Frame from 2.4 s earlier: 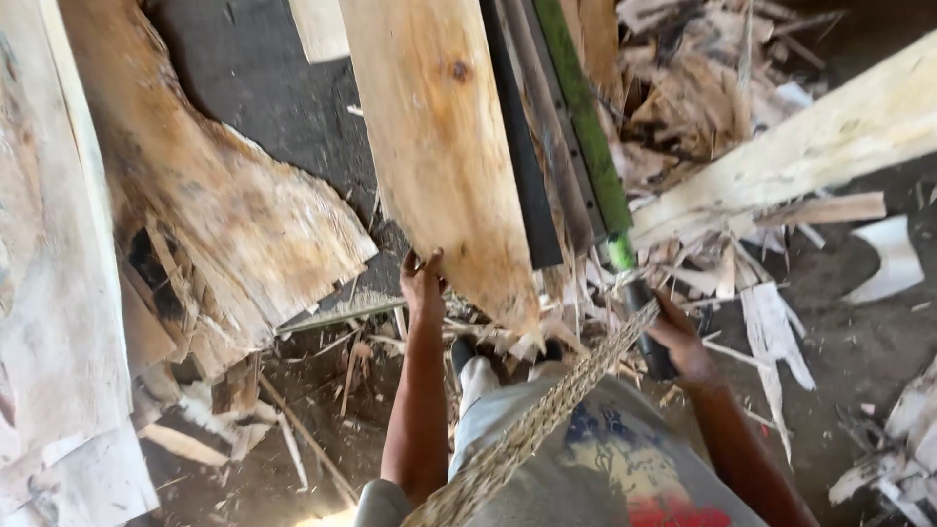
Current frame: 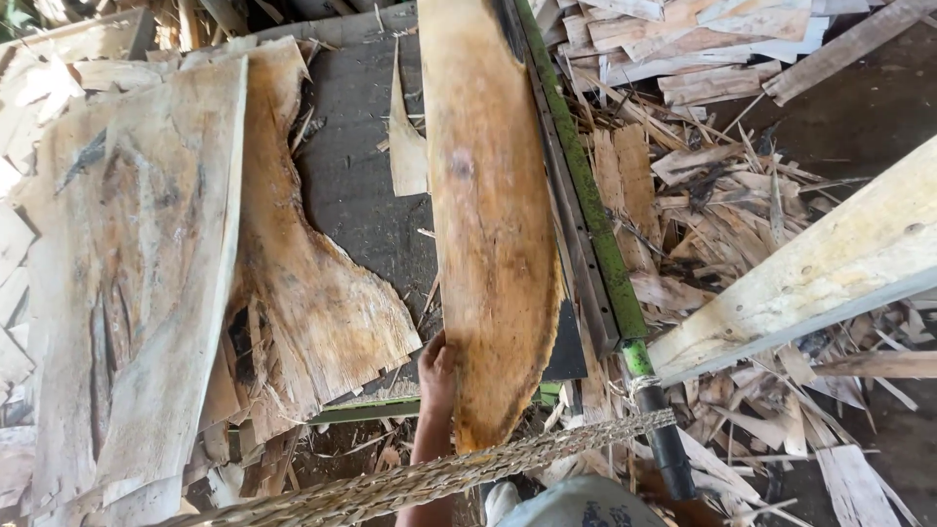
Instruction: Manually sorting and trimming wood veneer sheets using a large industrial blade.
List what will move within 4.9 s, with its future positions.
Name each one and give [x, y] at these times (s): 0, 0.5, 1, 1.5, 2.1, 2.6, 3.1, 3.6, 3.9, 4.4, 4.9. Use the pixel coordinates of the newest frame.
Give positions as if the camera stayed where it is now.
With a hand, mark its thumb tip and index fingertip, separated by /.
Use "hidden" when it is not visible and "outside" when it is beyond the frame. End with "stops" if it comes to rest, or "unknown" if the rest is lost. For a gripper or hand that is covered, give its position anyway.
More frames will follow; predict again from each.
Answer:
knotted golden veneer sheet: [493, 198] [490, 247] [493, 234] [503, 232] [500, 233] [498, 235] [503, 224] [489, 232] [409, 210] [367, 260] [347, 291]
left hand: [450, 343]/[458, 332] [478, 371]/[453, 338] [478, 377]/[459, 338] [487, 370]/[467, 334] [490, 369]/[468, 334] [487, 376]/[464, 342] [473, 317]/[475, 322] [479, 291]/[476, 290] [440, 269]/[430, 265] [436, 303]/[442, 307] [431, 294]/[440, 296]
right hand: [654, 493]/[641, 491] [672, 425]/[668, 395] [653, 438]/[666, 386] [647, 446]/[664, 390] [659, 438]/[669, 380] [643, 425]/[658, 387] [645, 435]/[662, 395] [637, 434]/[664, 392] [641, 436]/[663, 394] [660, 433]/[680, 382] [642, 418]/[675, 383]

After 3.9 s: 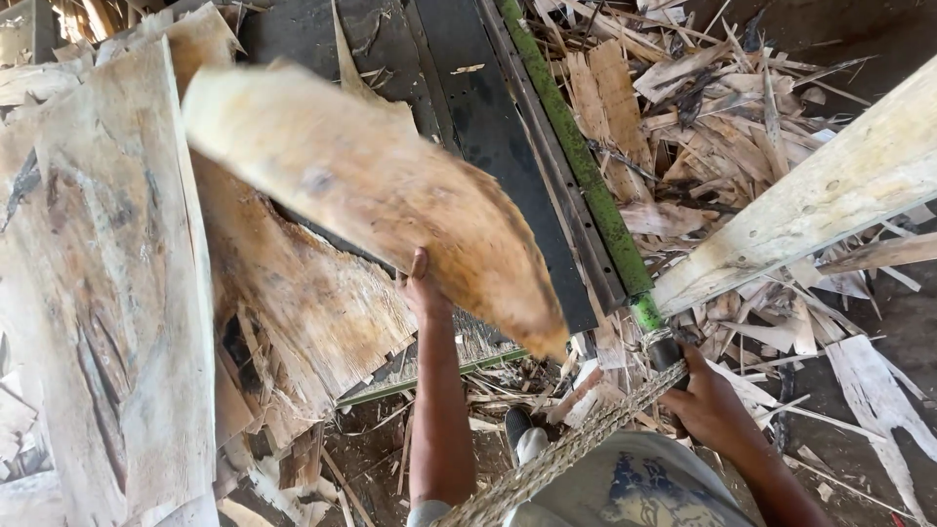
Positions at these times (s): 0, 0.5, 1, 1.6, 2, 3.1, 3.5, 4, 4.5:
knotted golden veneer sheet: [373, 190] [339, 250] [325, 287] [347, 291] [349, 292] [370, 287] [367, 294] [359, 300] [351, 261]
green guillotine blade lever: [571, 154] [582, 150] [571, 151] [571, 173] [576, 167] [579, 174] [586, 161] [553, 164] [585, 153]
left hand: [421, 250]/[409, 246] [423, 282]/[430, 285] [416, 274]/[426, 273] [456, 278]/[463, 281] [452, 278]/[457, 278] [456, 279]/[460, 277] [455, 281]/[461, 280] [454, 286]/[460, 283] [440, 317]/[429, 302]
right hand: [657, 393]/[674, 345] [677, 388]/[691, 332] [658, 378]/[687, 334] [652, 377]/[665, 344] [667, 382]/[677, 339] [666, 377]/[680, 337] [685, 374]/[697, 334] [654, 376]/[666, 350] [675, 390]/[686, 350]

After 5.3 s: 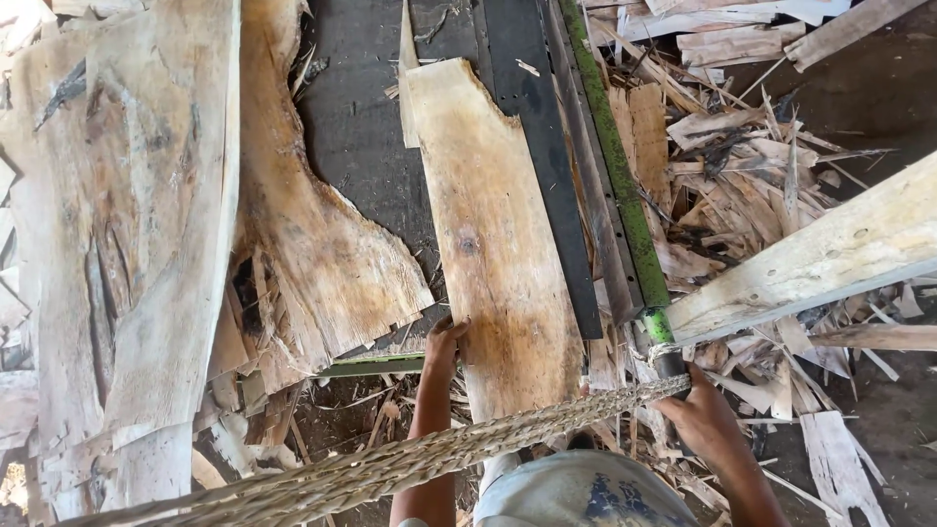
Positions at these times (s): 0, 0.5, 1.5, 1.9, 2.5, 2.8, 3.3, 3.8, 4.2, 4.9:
knotted golden veneer sheet: [495, 242] [493, 238] [303, 317] outside hidden hidden hidden hidden hidden hidden
green guillotine blade lever: [608, 161] [617, 173] [589, 138] stops
narrow notched pale veneer sheet: [202, 220] [202, 220] [202, 220] [202, 220] [202, 220] [202, 220] [202, 220] [62, 253] [94, 252] [224, 281]
left hand: [464, 322]/[467, 319] [466, 313]/[460, 304] [340, 424]/[328, 405] outside outside [316, 494]/[317, 477] [189, 456]/[199, 443] [168, 424]/[191, 418] [191, 421]/[207, 420] [239, 442]/[259, 434]
right hand: [658, 406]/[653, 387] [664, 399]/[670, 376] [500, 418]/[492, 403] [211, 507]/[214, 471] outside/[379, 512] outside/[441, 518] [370, 490]/[374, 472] [235, 447]/[244, 432] [198, 385]/[217, 377] [312, 432]/[366, 409]

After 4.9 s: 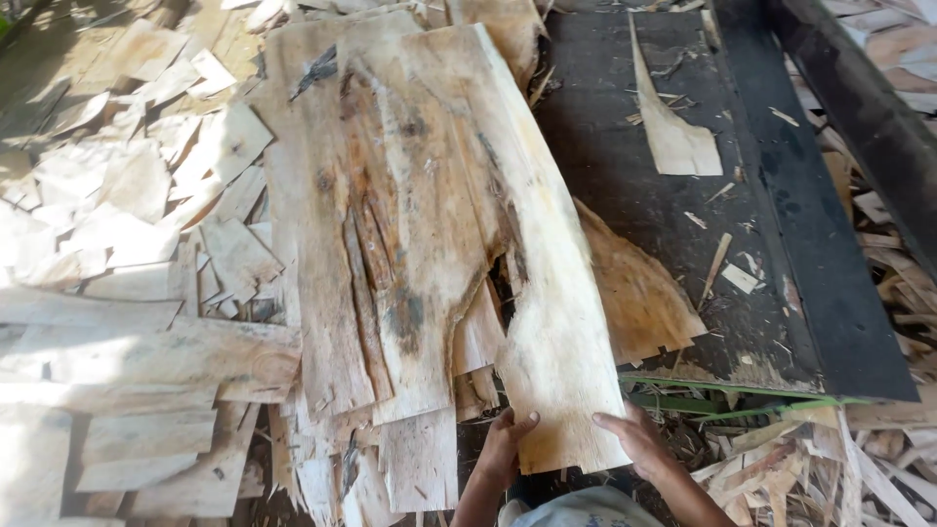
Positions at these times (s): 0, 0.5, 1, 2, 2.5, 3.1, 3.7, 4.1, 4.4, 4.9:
green guillotine blade lever: [864, 110] [864, 110] [864, 110] [864, 110] outside outside outside outside outside outside
narrow notched pale veneer sheet: [553, 242] [711, 220] [871, 269] outside outside outside outside outside outside outside
left hand: [529, 411]/[518, 409] [664, 383]/[655, 364] [745, 424]/[712, 398] [813, 420]/[789, 415] [852, 441]/[829, 434] [798, 418]/[781, 403] [799, 418]/[807, 418] [849, 440]/[831, 436] [797, 439]/[780, 425] [852, 405]/[832, 375]
right hand: [597, 413]/[627, 400] [734, 395]/[721, 380] [793, 436]/[794, 426] [907, 436]/[878, 415] outside outside outside outside outside outside

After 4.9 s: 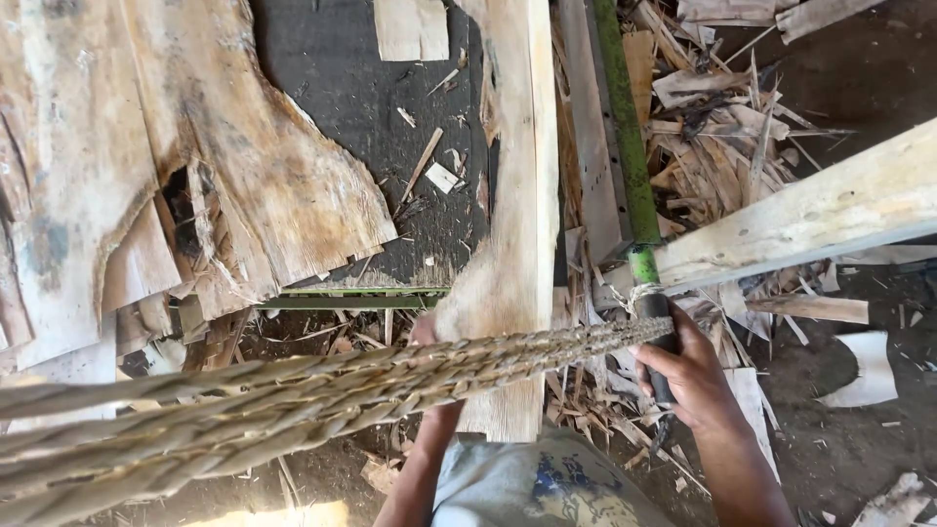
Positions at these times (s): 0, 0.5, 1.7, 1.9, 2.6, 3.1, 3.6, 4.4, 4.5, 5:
green guillotine blade lever: [615, 117] [636, 106] [643, 112] [637, 109] [641, 92] [641, 92] [621, 87] [656, 93] stops
narrow notched pale veneer sheet: [524, 190] [526, 177] [417, 190] [412, 188] [481, 117] [532, 178] [518, 180] [533, 196] [532, 197] [526, 208]
left hand: [496, 341]/[483, 313] [537, 303]/[523, 278] [454, 312]/[441, 298] [448, 308]/[432, 292] [467, 243]/[470, 181] [471, 320]/[474, 294] [468, 369]/[460, 339] [469, 380]/[468, 353] stops
right hand: [636, 351]/[642, 305] [634, 357]/[646, 310] [636, 361]/[645, 315] [657, 356]/[650, 317] [477, 406]/[475, 318] [531, 373]/[550, 354] [667, 349]/[629, 331] [552, 275]/[571, 267] [555, 278]/[558, 279] [564, 277]/[562, 274]

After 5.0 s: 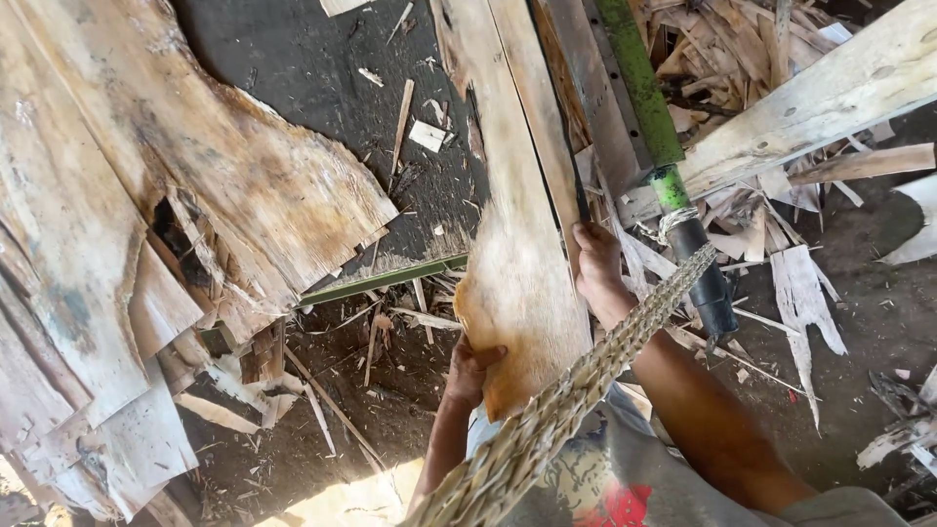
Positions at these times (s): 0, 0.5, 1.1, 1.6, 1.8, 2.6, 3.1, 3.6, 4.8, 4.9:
green guillotine blade lever: [632, 73] [632, 73] [632, 73] outside outside [550, 1] [539, 33] [583, 42] outside outside
narrow notched pale veneer sheet: [520, 161] [538, 148] [526, 116] [524, 101] [524, 88] [507, 90] [497, 71] [496, 106] [500, 123] [509, 115]
left hand: [505, 351]/[494, 330] [508, 351]/[506, 347] [494, 327]/[487, 296] [490, 318]/[485, 294] [506, 329]/[487, 296] [492, 312]/[482, 282] [491, 266]/[471, 237] [467, 287]/[452, 261] [550, 184]/[500, 157] [553, 177]/[514, 147]
right hand: [578, 223]/[575, 221] [581, 229]/[579, 224] [618, 241]/[610, 234] [697, 311]/[705, 248] [699, 306]/[705, 239] [647, 304]/[663, 260] [612, 300]/[631, 262] [654, 305]/[671, 258] [554, 337]/[562, 320] [555, 341]/[560, 313]

